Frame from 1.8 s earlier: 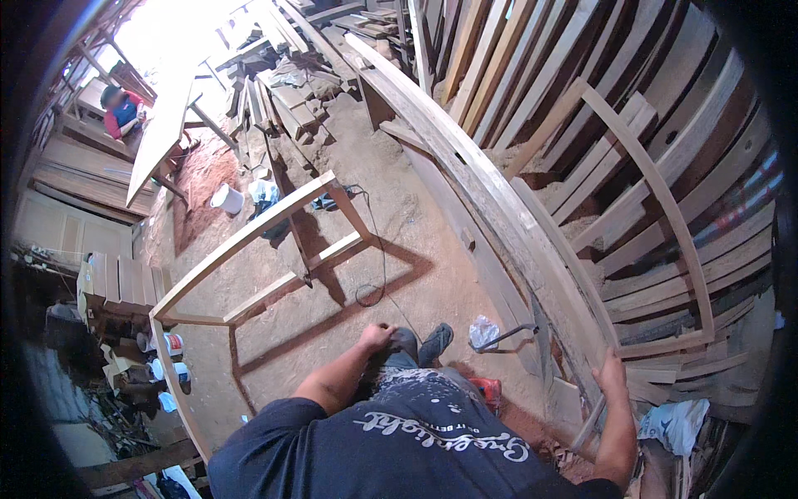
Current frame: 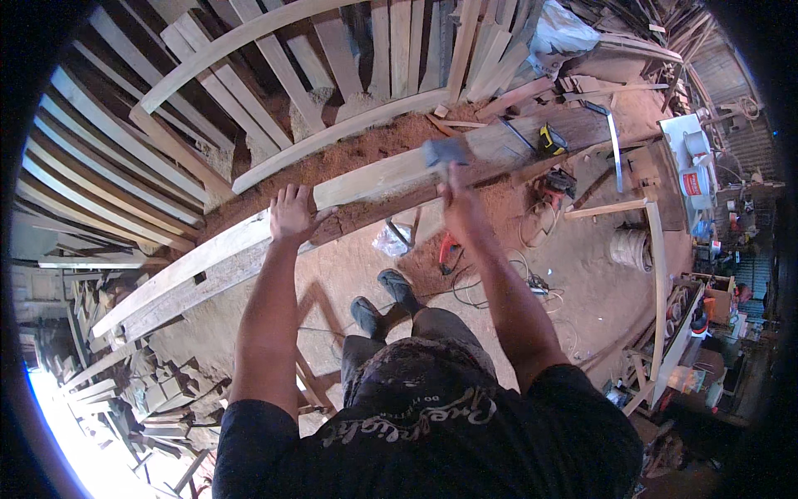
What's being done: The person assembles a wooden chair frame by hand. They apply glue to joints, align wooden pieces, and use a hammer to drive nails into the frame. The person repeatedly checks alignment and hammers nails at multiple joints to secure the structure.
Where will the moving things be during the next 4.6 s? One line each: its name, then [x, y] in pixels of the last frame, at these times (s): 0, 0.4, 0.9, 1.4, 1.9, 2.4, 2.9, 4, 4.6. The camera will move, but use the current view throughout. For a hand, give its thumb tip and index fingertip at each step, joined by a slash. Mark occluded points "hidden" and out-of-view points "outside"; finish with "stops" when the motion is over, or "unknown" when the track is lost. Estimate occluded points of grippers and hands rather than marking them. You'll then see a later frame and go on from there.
hatchet-style hammer with wooden handle: [448, 162] [439, 167] [472, 155] [478, 165] hidden hidden hidden hidden hidden
long pale wooden plank: [327, 195] [327, 198] [307, 215] [255, 261] [202, 311] stops
small bunch of steel nails: hidden hidden hidden hidden hidden hidden hidden [252, 448] [224, 446]
left hand: [333, 211]/[306, 193] [333, 212]/[306, 191] [330, 223]/[301, 203] [309, 249]/[280, 227] [225, 427]/[231, 425] [257, 435]/[256, 432] [255, 437]/[256, 435] [251, 448]/[252, 448] [221, 448]/[222, 445]
right hand: [433, 197]/[441, 171] [435, 193]/[445, 169] [475, 179]/[482, 156] [462, 169]/[469, 149] [318, 296]/[327, 291] [372, 339]/[376, 333] [351, 354]/[356, 346] [342, 355]/[345, 348] [228, 420]/[226, 414]

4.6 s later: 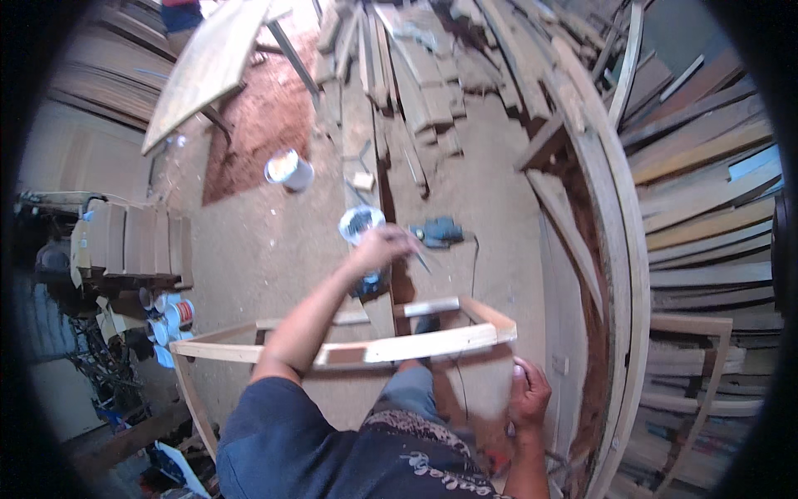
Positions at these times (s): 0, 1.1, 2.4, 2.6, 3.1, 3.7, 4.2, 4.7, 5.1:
hatchet-style hammer with wooden handle: hidden outside outside outside outside outside outside [603, 480] [589, 491]
long pale wooden plank: [637, 256] [637, 256] [637, 256] [637, 256] [637, 256] [609, 363] [625, 421] [591, 417] [578, 419]
small bunch of steel nails: [419, 253] outside [537, 496] [517, 487] [537, 463] hidden hidden hidden hidden
left hand: [416, 247]/[418, 246] outside outside/[574, 494] [508, 485]/[534, 486] [533, 464]/[536, 460] [616, 375]/[633, 366] [612, 396]/[620, 392] [594, 402]/[612, 398] [592, 396]/[613, 395]
right hand: [520, 372]/[523, 362] outside [528, 494]/[524, 488] [514, 491]/[513, 485] outside outside outside [574, 489]/[585, 488] [561, 498]/[570, 497]

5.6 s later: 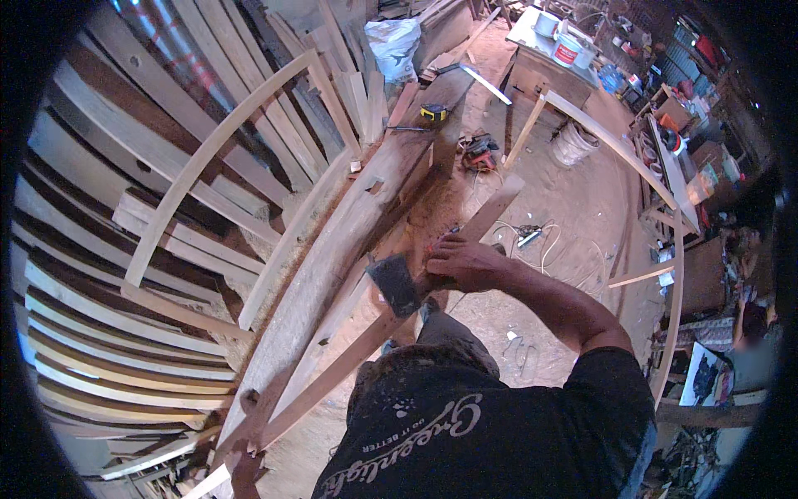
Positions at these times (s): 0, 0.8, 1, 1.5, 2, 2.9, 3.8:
hatchet-style hammer with wooden handle: [405, 284] [409, 277] [433, 252] [471, 204] [481, 193] [465, 208] [449, 260]
long pale wooden plank: [343, 364] [458, 251] [478, 223] [492, 215] [495, 210] [468, 307] [470, 308]
left hand: [270, 456]/[251, 442] [420, 329]/[389, 325] [441, 305]/[407, 305] [434, 344]/[407, 351] [449, 318]/[430, 319] [450, 299]/[444, 298] [461, 305]/[459, 307]
right hand: [437, 284]/[421, 270] [441, 276]/[430, 266] [462, 252]/[450, 242] [492, 214]/[481, 205] [503, 202]/[491, 192] [492, 215]/[477, 196] [480, 256]/[465, 256]

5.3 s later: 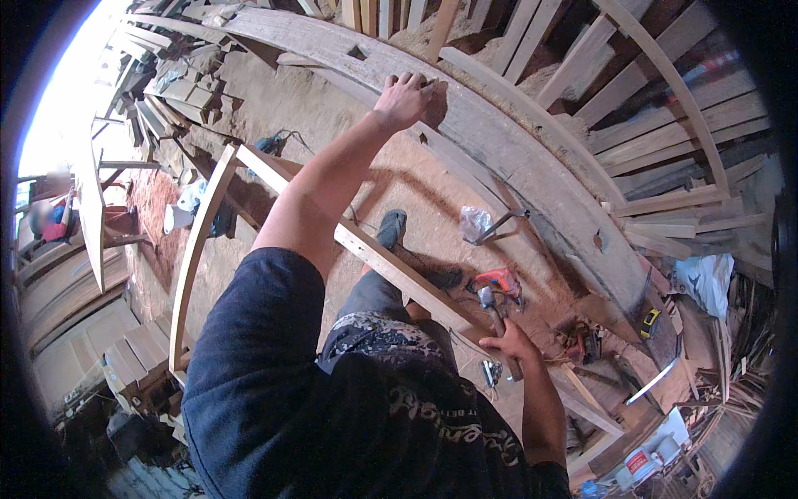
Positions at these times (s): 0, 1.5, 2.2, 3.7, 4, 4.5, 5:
hatchet-style hammer with wooden handle: [490, 308] [475, 300] [387, 215] [304, 165] [311, 167] [309, 165] [305, 158]
long pale wooden plank: [430, 297] [437, 317] [337, 254] [284, 204] [286, 202] stops
left hand: [425, 103]/[436, 85] [285, 193]/[281, 188] [315, 212]/[322, 216] [223, 167]/[226, 169] [224, 168]/[228, 170] [232, 165]/[235, 171] [232, 163]/[237, 167]
right hand: [482, 343]/[497, 325] [463, 334]/[483, 316] [372, 247]/[391, 241] [291, 198]/[310, 191] [295, 199]/[317, 192] [300, 196]/[317, 189] [300, 190]/[316, 184]

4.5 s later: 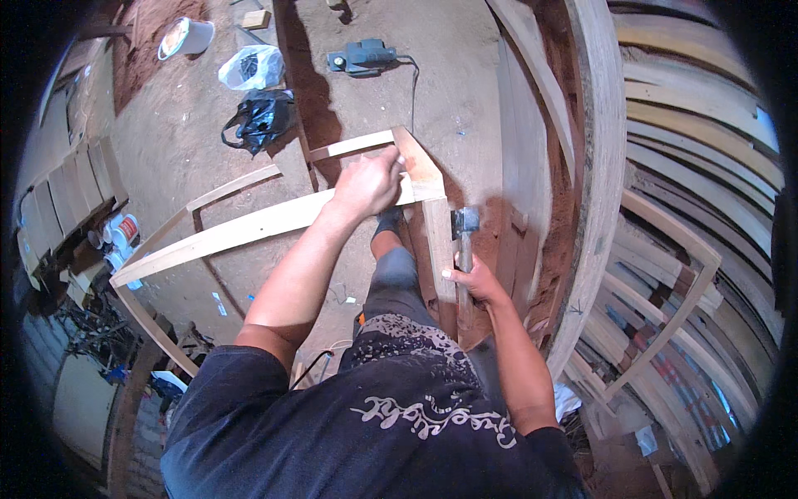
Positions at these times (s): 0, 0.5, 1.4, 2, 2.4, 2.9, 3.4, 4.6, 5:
hatchet-style hammer with wooden handle: [465, 232] [473, 231] [466, 226] [476, 204] [510, 135] [468, 95] [433, 94] [462, 184] [466, 188]
long pale wooden plank: [446, 299] [445, 291] [446, 283] [444, 271] stops
single steel nail: hidden hidden [398, 162] [422, 137] [422, 138] [421, 143] [416, 137] [424, 155] [424, 155]
left hand: [398, 162]/[389, 162] [405, 163]/[399, 163] [400, 153]/[391, 146] [428, 142]/[429, 139] [433, 144]/[424, 148] [431, 149]/[417, 149] [433, 155]/[420, 163] [442, 208]/[426, 206] [429, 206]/[425, 212]
right hand: [445, 274]/[451, 257] [450, 269]/[456, 256] [444, 261]/[450, 252] [466, 242]/[467, 232] [510, 173]/[512, 169] [489, 132]/[494, 114] [454, 114]/[449, 99] [442, 221]/[447, 214] [441, 223]/[447, 215]

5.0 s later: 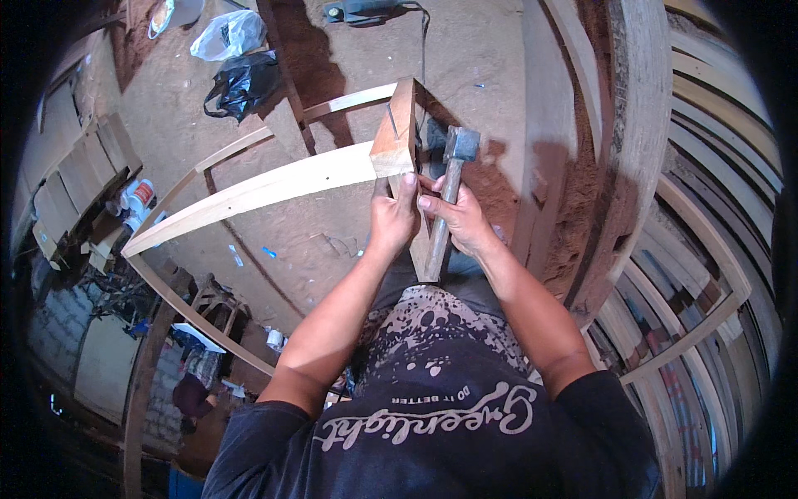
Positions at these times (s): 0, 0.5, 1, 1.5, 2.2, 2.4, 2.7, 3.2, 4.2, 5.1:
hatchet-style hammer with wooden handle: [459, 157] [468, 135] [436, 85] [434, 87] [452, 129] [448, 124] [457, 133] [444, 158] [462, 152] [455, 147]
left hand: [413, 176]/[414, 181] [410, 175]/[409, 168] [407, 171]/[405, 165] [399, 170]/[401, 163] [390, 171]/[401, 162] [391, 172]/[400, 162] [386, 172]/[398, 162] [392, 171]/[404, 165] [408, 169]/[409, 163] [410, 166]/[414, 157]
right hand: [424, 198]/[436, 187] [434, 182]/[443, 172] [417, 139]/[423, 126] [411, 142]/[408, 127] [412, 180]/[426, 170] [406, 176]/[424, 168] [408, 181]/[426, 171] [407, 202]/[425, 173] [415, 207]/[431, 168] [417, 204]/[437, 181]

